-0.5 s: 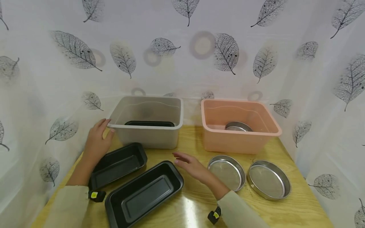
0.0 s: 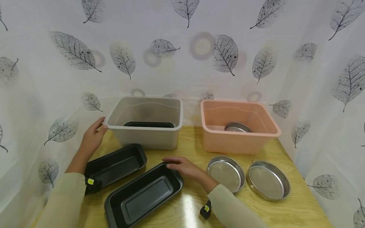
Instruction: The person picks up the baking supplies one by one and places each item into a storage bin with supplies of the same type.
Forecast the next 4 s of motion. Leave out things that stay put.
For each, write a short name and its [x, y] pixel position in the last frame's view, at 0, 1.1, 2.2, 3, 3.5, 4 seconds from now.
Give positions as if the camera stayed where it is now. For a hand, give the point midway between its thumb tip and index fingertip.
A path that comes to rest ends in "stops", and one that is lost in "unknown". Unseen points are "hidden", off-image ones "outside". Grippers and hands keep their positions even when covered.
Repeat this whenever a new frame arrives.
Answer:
black loaf pan: [144, 195] [145, 195] [154, 165] [155, 126] [153, 114] [153, 110]
right hand: [164, 162] [164, 166] [180, 141] [182, 111] [180, 102] [177, 99]

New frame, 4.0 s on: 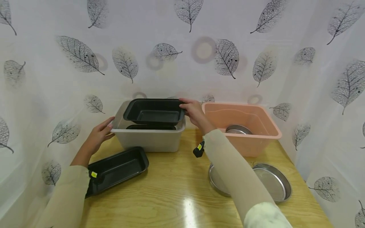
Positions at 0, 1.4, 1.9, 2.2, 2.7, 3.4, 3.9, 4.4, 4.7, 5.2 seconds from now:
black loaf pan: [155, 112] [151, 122] [150, 127] stops
right hand: [179, 101] [164, 111] [166, 108] [167, 108] [167, 119] [156, 141] [147, 148] [142, 151] [139, 152] [137, 152]

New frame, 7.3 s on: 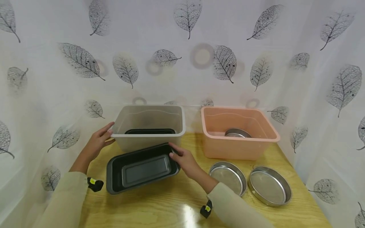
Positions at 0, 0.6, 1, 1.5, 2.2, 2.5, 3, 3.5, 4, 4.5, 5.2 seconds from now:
black loaf pan: [143, 168] [148, 154] [149, 140] [155, 124] [155, 118] [153, 120] [150, 122] [148, 124] [150, 126] [151, 131] [151, 131]
right hand: [168, 149] [177, 137] [178, 124] [182, 111] [180, 107] [175, 107] [170, 109] [164, 112] [163, 115] [166, 112] [174, 109]

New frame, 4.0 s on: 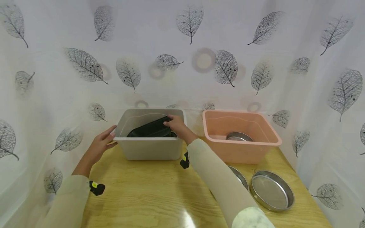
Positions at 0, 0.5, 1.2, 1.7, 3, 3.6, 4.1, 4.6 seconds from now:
round metal sieve: [239, 179] [239, 179] [239, 179] [239, 179] [239, 179] [239, 179] [239, 179] [231, 185]
left hand: [114, 129] [114, 129] [114, 129] [110, 134] [168, 160] [196, 166] [209, 168] [221, 171]
right hand: [165, 118] [168, 115] [176, 112] [193, 112] [270, 115] [276, 129] [276, 133] [275, 132]

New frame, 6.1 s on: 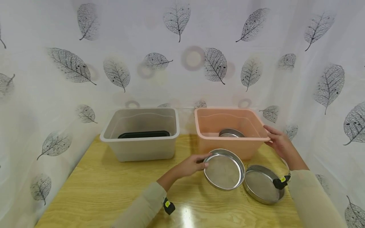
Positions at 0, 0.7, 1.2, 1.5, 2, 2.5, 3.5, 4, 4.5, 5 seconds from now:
round metal sieve: [224, 169] [227, 152] [230, 137] [231, 131] [233, 124] [235, 123] [233, 132] stops
left hand: [211, 159] [212, 143] [215, 129] [217, 123] [221, 116] [225, 116] [231, 118] [230, 117] [239, 123] [245, 141]

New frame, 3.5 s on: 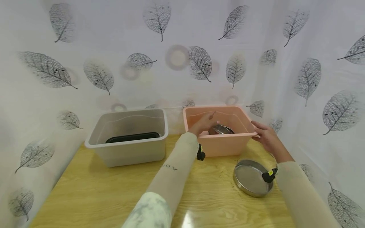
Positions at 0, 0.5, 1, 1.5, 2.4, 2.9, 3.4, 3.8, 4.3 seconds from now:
round metal sieve: [253, 178] [253, 178] [253, 178] [253, 178] [253, 178] [253, 178] [253, 178] [249, 178] [243, 169]
left hand: [218, 116] [217, 114] [225, 120] [232, 138] [240, 165] [241, 167] [242, 170] [239, 168] [235, 158]

